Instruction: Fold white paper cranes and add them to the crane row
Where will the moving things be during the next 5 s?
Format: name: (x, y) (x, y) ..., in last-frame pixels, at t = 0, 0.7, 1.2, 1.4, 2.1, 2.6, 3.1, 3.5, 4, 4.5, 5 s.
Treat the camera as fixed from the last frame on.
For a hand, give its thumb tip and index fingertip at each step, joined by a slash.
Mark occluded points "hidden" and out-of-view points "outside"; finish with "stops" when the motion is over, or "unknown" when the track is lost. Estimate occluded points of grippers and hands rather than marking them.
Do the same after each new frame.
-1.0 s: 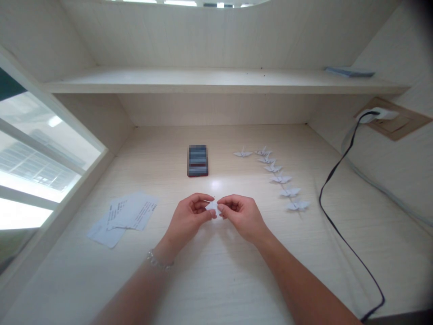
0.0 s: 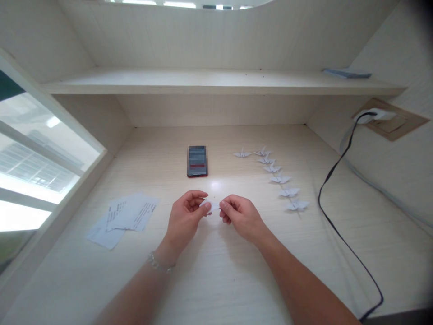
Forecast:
partly folded white paper: (214, 209) (213, 209) (214, 215) (214, 212) (213, 212) (217, 218) (216, 219) (206, 205) (214, 205) (218, 219) (220, 217)
left hand: (212, 205)/(207, 196) (214, 206)/(210, 197) (216, 206)/(217, 212) (215, 204)/(219, 210) (212, 204)/(213, 207) (216, 211)/(217, 216) (215, 210)/(216, 215) (206, 202)/(206, 206) (211, 203)/(211, 205) (215, 215)/(219, 217) (213, 213)/(218, 215)
right hand: (222, 202)/(221, 213) (219, 205)/(218, 211) (218, 209)/(219, 216) (220, 207)/(220, 214) (219, 206)/(218, 213) (223, 215)/(223, 220) (221, 214)/(220, 217) (229, 217)/(228, 219) (220, 204)/(220, 207) (222, 208)/(221, 213) (228, 207)/(227, 211)

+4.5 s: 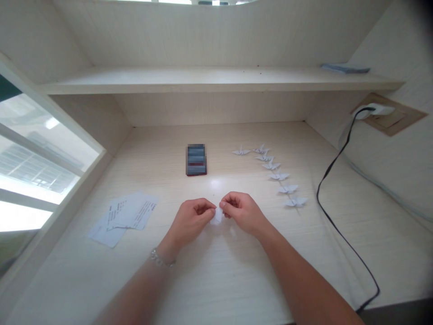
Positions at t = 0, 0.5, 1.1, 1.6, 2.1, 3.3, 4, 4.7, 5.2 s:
partly folded white paper: (217, 216) (219, 214) (227, 203) (219, 213) (217, 203) (207, 199) (207, 203) (209, 205) (210, 206)
left hand: (214, 211)/(219, 214) (213, 210)/(217, 212) (214, 208)/(217, 209) (218, 209)/(219, 211) (215, 207)/(216, 198) (206, 197)/(206, 198) (205, 202)/(205, 192) (208, 205)/(208, 193) (203, 200)/(205, 200)
right hand: (221, 205)/(220, 210) (227, 204)/(226, 208) (234, 193)/(234, 197) (226, 208)/(223, 211) (220, 199)/(221, 204) (211, 194)/(213, 192) (214, 198)/(210, 198) stops

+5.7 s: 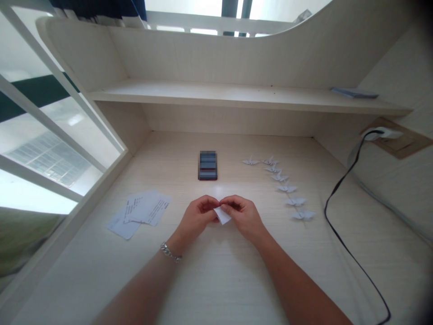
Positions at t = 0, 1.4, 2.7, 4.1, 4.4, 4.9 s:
left hand: (221, 211)/(221, 206) (217, 207)/(218, 206) (217, 203)/(218, 204) (219, 205)/(219, 201) (220, 207)/(221, 203) (225, 212)/(225, 204)

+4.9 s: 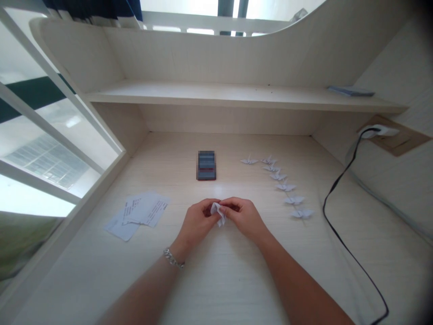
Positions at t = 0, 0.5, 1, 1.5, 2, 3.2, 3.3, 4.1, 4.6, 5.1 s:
partly folded white paper: (218, 212) (217, 207) (216, 208) (214, 209) (216, 210) (216, 207) (216, 207) (217, 202) stops
left hand: (224, 212)/(224, 204) (222, 208)/(221, 199) (222, 212)/(221, 200) (221, 210)/(222, 207) (222, 212)/(224, 215) (219, 208)/(218, 198) stops

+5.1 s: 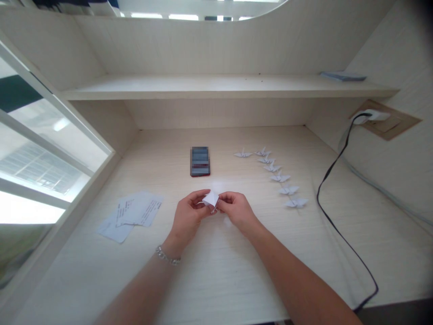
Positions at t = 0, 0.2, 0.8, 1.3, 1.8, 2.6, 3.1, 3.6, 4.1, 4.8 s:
partly folded white paper: (211, 199) (211, 198) (211, 198) (212, 200) (210, 200) (216, 200) (215, 204) (216, 203) (214, 203) (213, 207)
left hand: (215, 207)/(211, 192) (217, 209)/(211, 193) (217, 209)/(212, 191) (217, 210)/(213, 191) (217, 208)/(212, 191) (209, 198)/(214, 194) (213, 203)/(214, 198) (212, 200)/(214, 199) (212, 201)/(214, 197) (213, 202)/(213, 201)
right hand: (215, 202)/(214, 203) (215, 202)/(215, 203) (215, 201)/(216, 201) (220, 200)/(213, 193) (216, 201)/(212, 195) (217, 196)/(216, 196) (216, 200)/(214, 199) (216, 199)/(214, 200) (217, 197)/(213, 198) (215, 200)/(210, 202)

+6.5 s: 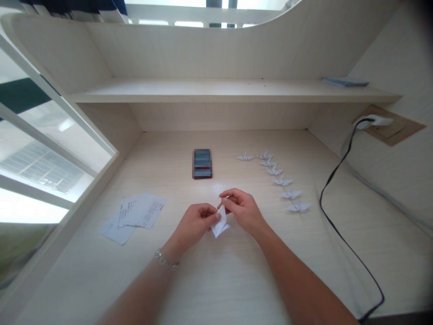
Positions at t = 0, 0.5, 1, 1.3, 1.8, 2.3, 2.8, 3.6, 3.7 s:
partly folded white paper: (220, 222) (221, 224) (220, 222) (221, 222) (215, 210) (215, 207) (216, 206) (216, 213) (216, 213)
left hand: (222, 216)/(221, 220) (223, 216)/(221, 221) (222, 215)/(220, 220) (222, 215)/(221, 220) (216, 206)/(216, 204) (219, 210)/(216, 200) (222, 216)/(220, 203) (214, 208)/(215, 206) (214, 208)/(215, 205)
right hand: (223, 201)/(220, 197) (223, 203)/(223, 199) (224, 202)/(222, 199) (222, 203)/(221, 198) (216, 211)/(217, 205) (217, 204)/(219, 201) (218, 203)/(220, 199) (219, 208)/(217, 204) (219, 209)/(217, 204)

